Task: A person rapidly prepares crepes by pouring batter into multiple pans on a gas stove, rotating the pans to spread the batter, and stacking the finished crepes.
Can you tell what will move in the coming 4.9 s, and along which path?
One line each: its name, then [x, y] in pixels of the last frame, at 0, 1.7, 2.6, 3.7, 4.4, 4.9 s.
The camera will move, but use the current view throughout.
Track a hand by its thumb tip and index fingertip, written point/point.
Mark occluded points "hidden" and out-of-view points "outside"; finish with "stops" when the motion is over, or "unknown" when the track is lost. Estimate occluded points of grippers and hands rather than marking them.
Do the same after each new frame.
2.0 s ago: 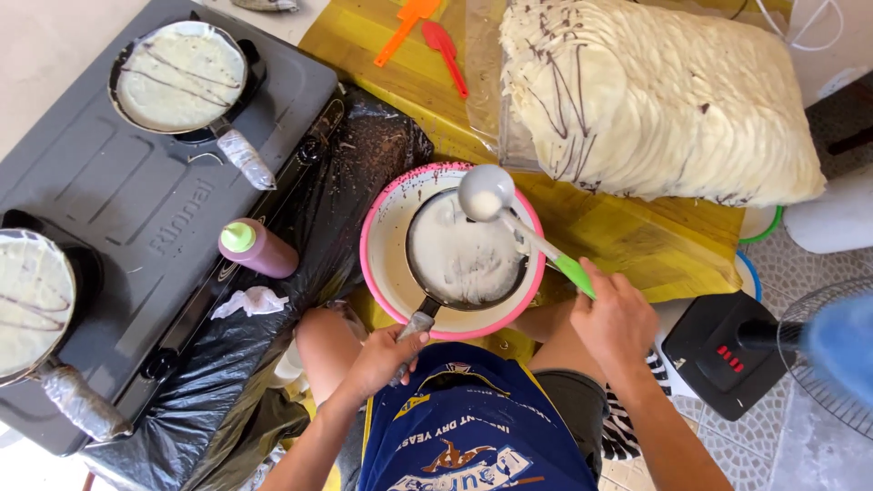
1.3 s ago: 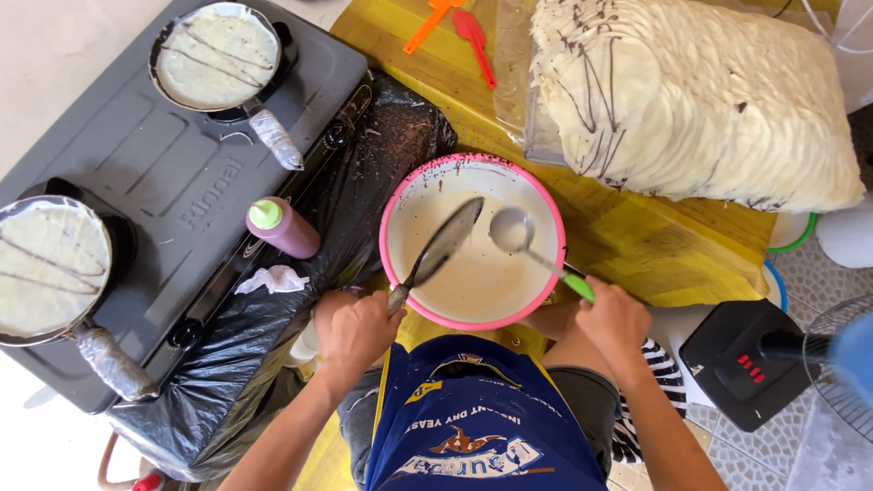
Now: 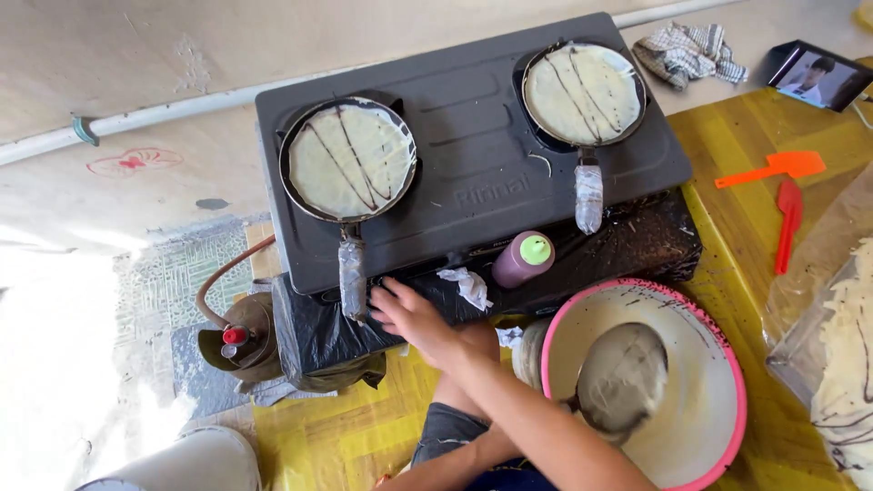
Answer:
small black frying pan with wrapped handle: [621, 381] [332, 162] stops
small black frying pan with wrapped handle: [348, 160] outside [430, 223] [630, 402] [395, 249] [533, 305]
chocolate squeeze bottle with green cap: [522, 259] [522, 259] [522, 259] outside [551, 273] [486, 244]
right hand: [378, 291]/[386, 278] outside [544, 358]/[505, 374] outside/[674, 474] [539, 300]/[583, 266] [599, 426]/[634, 415]

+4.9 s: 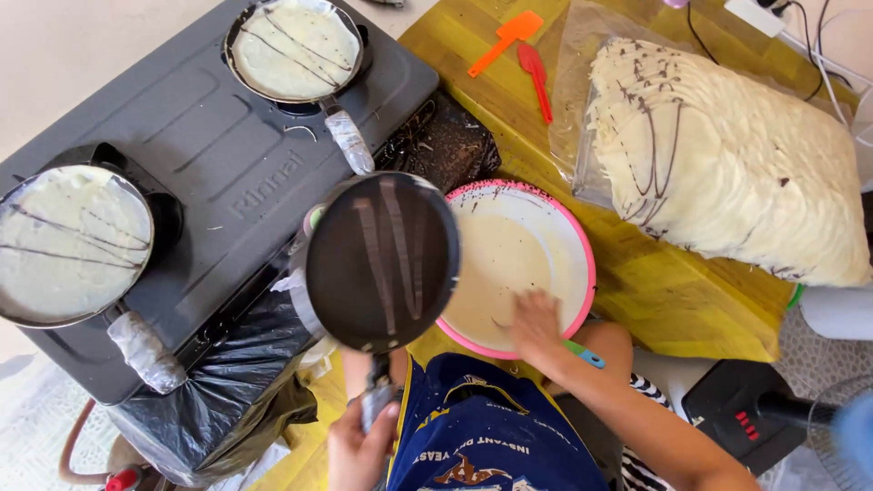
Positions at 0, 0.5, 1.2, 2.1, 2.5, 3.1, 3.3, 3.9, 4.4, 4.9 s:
small black frying pan with wrapped handle: [382, 261] [470, 263] [469, 243] [528, 269] [540, 287] [548, 287] [497, 277] [512, 279] [497, 267] [475, 231]
metal ladle with green handle: [573, 348] [576, 310] [580, 270] [582, 280] [595, 273] [607, 270] [595, 295] [542, 336] [559, 343] [559, 343]
left hand: [392, 408]/[392, 405] [422, 342]/[399, 354] [443, 310]/[435, 335] [488, 316]/[483, 345] [492, 357]/[480, 375] [490, 357]/[480, 379] [459, 347]/[429, 350] [451, 342]/[427, 351] [446, 322]/[427, 337] [458, 311]/[455, 339]
right hand: [491, 322]/[515, 295] [618, 336]/[622, 328] [641, 325]/[624, 298] [639, 343]/[630, 309] [632, 342]/[633, 310] [646, 340]/[653, 310] [627, 349]/[631, 326] [560, 363]/[560, 350] [508, 259]/[506, 238] [334, 110]/[323, 124]

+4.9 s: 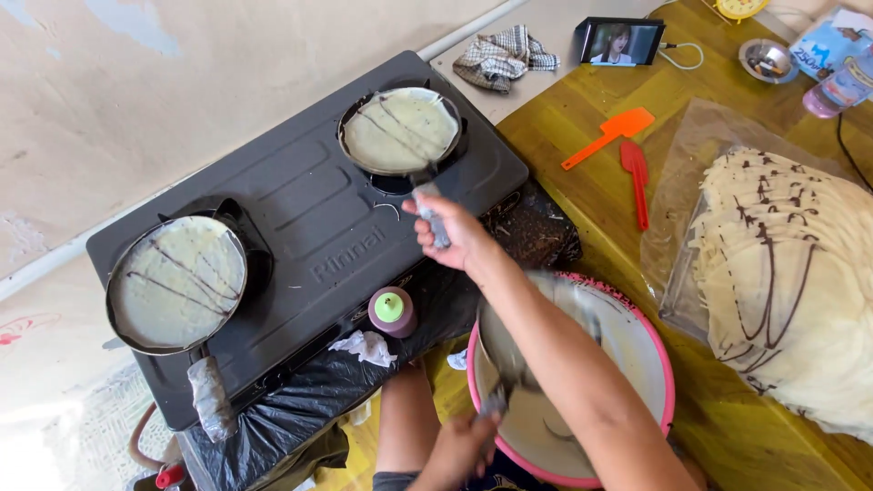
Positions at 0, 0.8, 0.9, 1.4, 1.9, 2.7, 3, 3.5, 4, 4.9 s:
small black frying pan with wrapped handle: [535, 334] [401, 132] [400, 145] stops
small black frying pan with wrapped handle: [400, 132] [684, 342] [783, 339] [790, 304] [832, 251] [229, 359] [387, 357] [557, 408] [452, 340] [500, 362]
metal ladle with green handle: [606, 478] [606, 478] [606, 478] [606, 478] [606, 478] [606, 478] [606, 478] [606, 478] [606, 478] [597, 451]
chocolate squeeze bottle with green cap: [393, 312] [393, 312] [393, 312] [393, 312] [393, 312] [395, 313] [493, 378] outside [589, 368] [411, 298]
left hand: [499, 415]/[490, 446] [377, 222]/[432, 227] [412, 261]/[474, 275] [474, 404]/[506, 435] [521, 431]/[540, 456] outside outside outside [439, 484]/outside [450, 462]/[427, 477]
right hand: [418, 197]/[405, 207] outside/[689, 452] outside/[728, 473] [843, 451]/[864, 407] outside [378, 348]/[421, 279] [454, 381]/[492, 330] outside/[627, 456] [557, 365]/[603, 342] [635, 476]/[634, 487]

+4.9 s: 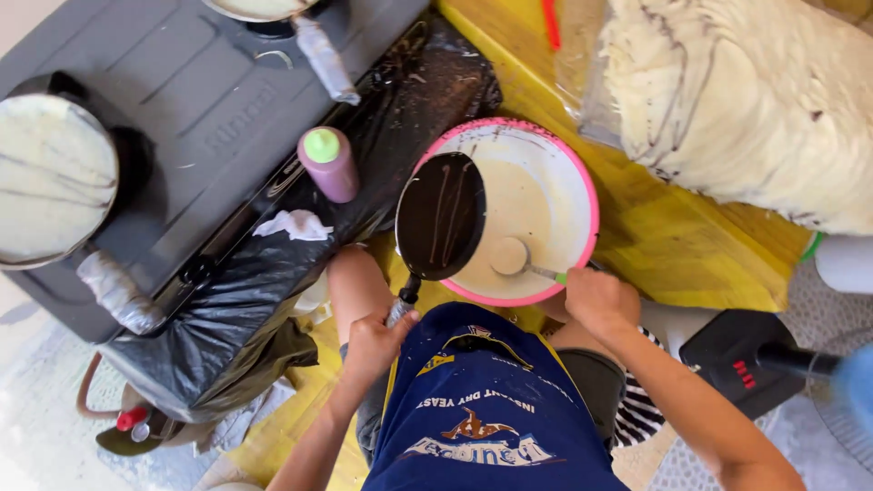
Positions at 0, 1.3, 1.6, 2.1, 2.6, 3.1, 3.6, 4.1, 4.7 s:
small black frying pan with wrapped handle: [46, 180] [46, 180] [46, 180] [46, 180] [46, 180] [46, 180] [46, 180] [46, 180] [18, 37]
small black frying pan with wrapped handle: [441, 215] [472, 186] [491, 157] [535, 229] [559, 217] [507, 212] [504, 216] [474, 218] [282, 109]
metal ladle with green handle: [542, 271] [578, 191] [567, 220] [574, 220] [612, 208] [563, 266] [550, 276] [559, 283] [559, 283]
thin crepe with chocolate stripes: [46, 179] [46, 179] [46, 179] [46, 179] [46, 179] [46, 179] [46, 179] [46, 179] [2, 30]
left hand: [411, 314]/[393, 335] [444, 284]/[451, 305] [473, 264]/[476, 285] [487, 287]/[471, 305] [492, 300]/[481, 318] [444, 289]/[422, 290] [429, 280]/[421, 287] [387, 304]/[373, 285] [291, 281]/[301, 292]
right hand: [576, 289]/[577, 299] [653, 257]/[634, 227] [651, 286]/[627, 256] [615, 285]/[619, 254] [656, 282]/[668, 254] [593, 302]/[598, 280] [572, 295]/[581, 292] [349, 290]/[340, 282] [165, 212]/[149, 230]

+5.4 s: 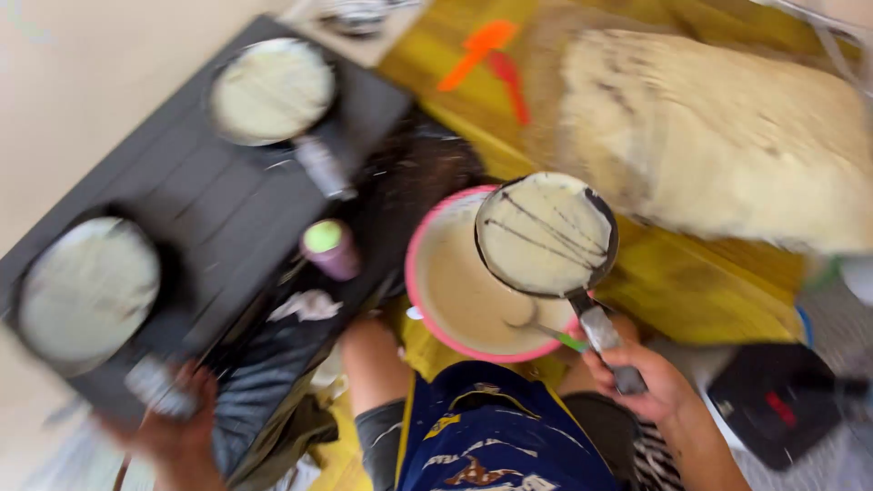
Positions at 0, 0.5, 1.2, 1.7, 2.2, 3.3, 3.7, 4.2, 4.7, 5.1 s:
small black frying pan with wrapped handle: [546, 236] [651, 167] [674, 137] [673, 117] [600, 108] [522, 37] [583, 39] [593, 50] [605, 56] [595, 51]
small black frying pan with wrapped handle: [87, 292] [153, 280] stops
thin crepe with chocolate stripes: [546, 235] hidden hidden hidden hidden [594, 144] [579, 161] [593, 166] [584, 169] [570, 157]
left hand: [96, 416]/[166, 367] [277, 398]/[334, 402] [348, 375]/[373, 385] [410, 362]/[425, 376] [475, 356]/[482, 376] [562, 168]/[552, 158] [569, 142]/[567, 119] [567, 138]/[565, 124] [566, 135]/[565, 126] [566, 131]/[561, 124]
right hand: [606, 356]/[570, 338] [679, 277]/[707, 236] [751, 238]/[767, 181] [755, 210]/[761, 155] [698, 154]/[683, 119] [596, 137]/[596, 167] [604, 139]/[613, 137] [650, 179]/[656, 196] [682, 189]/[698, 181] [578, 160]/[586, 147]

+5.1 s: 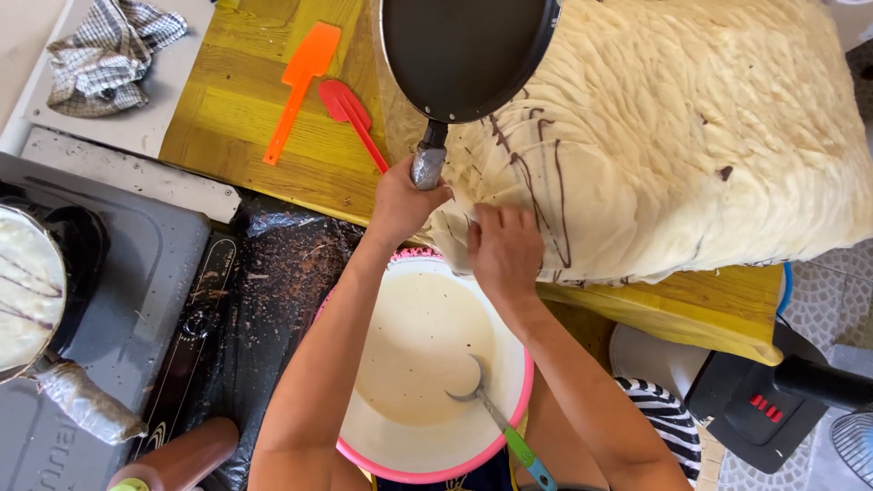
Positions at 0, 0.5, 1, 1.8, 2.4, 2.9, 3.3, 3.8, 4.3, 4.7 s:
small black frying pan with wrapped handle: [467, 49] [661, 87] [637, 34] [295, 325] [323, 328] [333, 333] outside outside [387, 462] outside
chocolate squeeze bottle with green cap: [177, 460] [177, 460] [177, 460] [177, 460] [177, 460] [177, 460] [265, 470] [383, 485] [463, 438] [305, 431]
thin crepe with chocolate stripes: [461, 232] [541, 310] [578, 226] [541, 242] [542, 237] [556, 235] [557, 248] stops
left hand: [448, 194]/[439, 184] [506, 276]/[497, 257] [547, 190]/[523, 156] outside/[368, 474] outside/[385, 477] outside/[387, 485] outside outside outside outside
right hand: [475, 226]/[479, 211] [588, 296]/[583, 280] [672, 208]/[662, 185] [534, 217]/[522, 217] [523, 167]/[492, 155] [487, 176]/[489, 175] outside/[190, 429] outside/[356, 473] outside/[471, 436] outside/[277, 408]

